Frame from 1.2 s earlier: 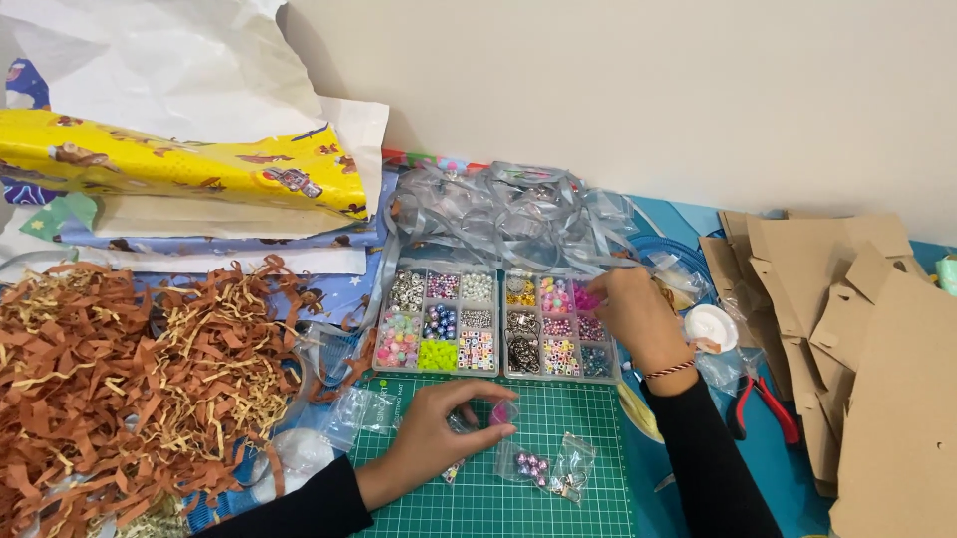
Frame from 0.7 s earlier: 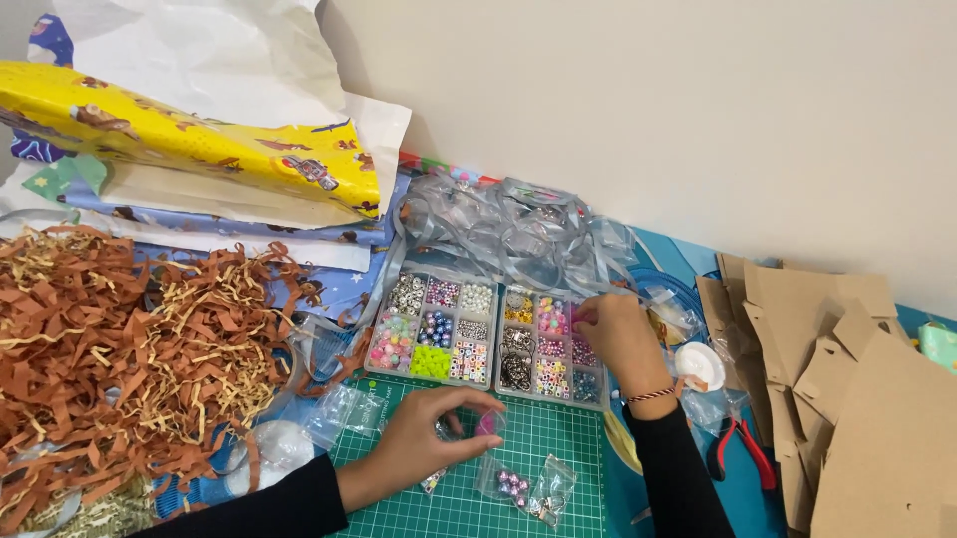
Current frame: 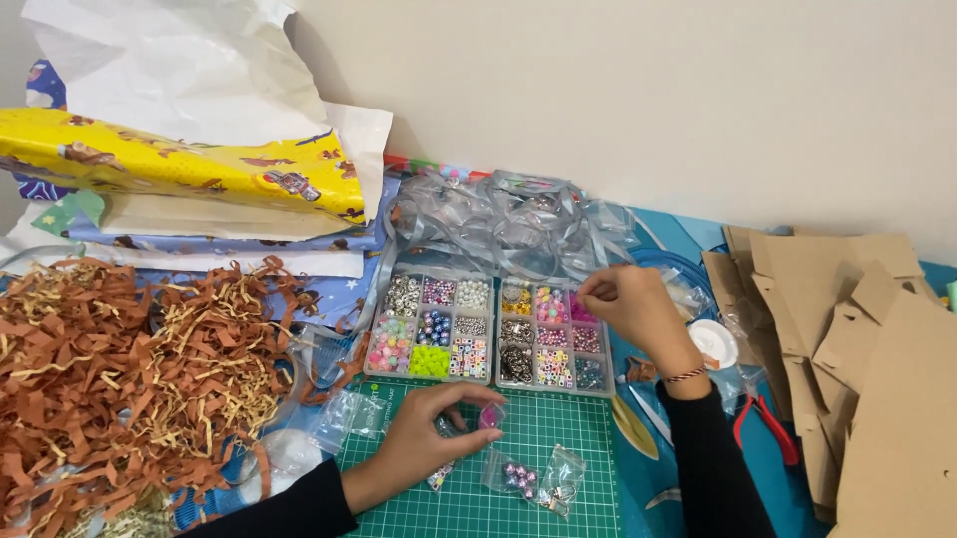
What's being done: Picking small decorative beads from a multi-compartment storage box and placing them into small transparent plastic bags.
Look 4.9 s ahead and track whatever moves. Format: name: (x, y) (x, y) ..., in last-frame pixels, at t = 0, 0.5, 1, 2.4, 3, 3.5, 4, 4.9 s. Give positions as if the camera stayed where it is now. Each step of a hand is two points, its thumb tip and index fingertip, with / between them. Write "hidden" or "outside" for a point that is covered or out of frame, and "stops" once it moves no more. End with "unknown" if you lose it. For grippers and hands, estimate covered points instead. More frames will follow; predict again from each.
small clear bag of pink beads: (490, 418) (487, 419) (484, 415) (488, 421) (485, 414) (485, 415) (478, 419) (461, 397)
left hand: (496, 434)/(502, 401) (497, 438)/(500, 399) (497, 437)/(500, 397) (497, 437)/(503, 404) (495, 434)/(500, 400) (499, 435)/(502, 397) (497, 436)/(501, 398) (467, 397)/(476, 379)
right hand: (578, 300)/(575, 303) (497, 404)/(486, 407) (492, 413)/(475, 401) (586, 310)/(580, 305) (581, 301)/(579, 298) (490, 408)/(475, 405) (500, 418)/(481, 407) (504, 390)/(503, 393)

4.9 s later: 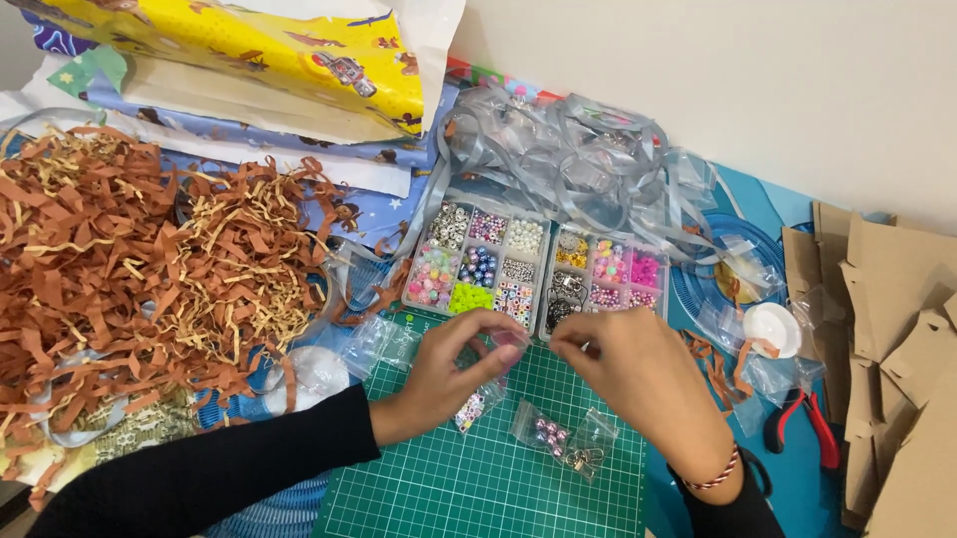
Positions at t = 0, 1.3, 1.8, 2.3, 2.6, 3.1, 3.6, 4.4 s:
small clear bag of pink beads: (507, 350) (521, 360) (526, 372) (522, 383) (535, 399) (527, 409) (525, 410) (518, 404)
left hand: (514, 351)/(524, 333) (519, 352)/(537, 321) (526, 361)/(541, 360) (526, 365)/(530, 372) (505, 351)/(526, 354) (508, 363)/(521, 377) (506, 395)/(543, 388) (493, 397)/(535, 381)
right hand: (553, 349)/(550, 352) (535, 352)/(529, 348) (542, 358)/(533, 363) (541, 360)/(541, 376) (551, 383)/(547, 393) (568, 410)/(564, 385) (571, 430)/(552, 400) (579, 445)/(549, 404)

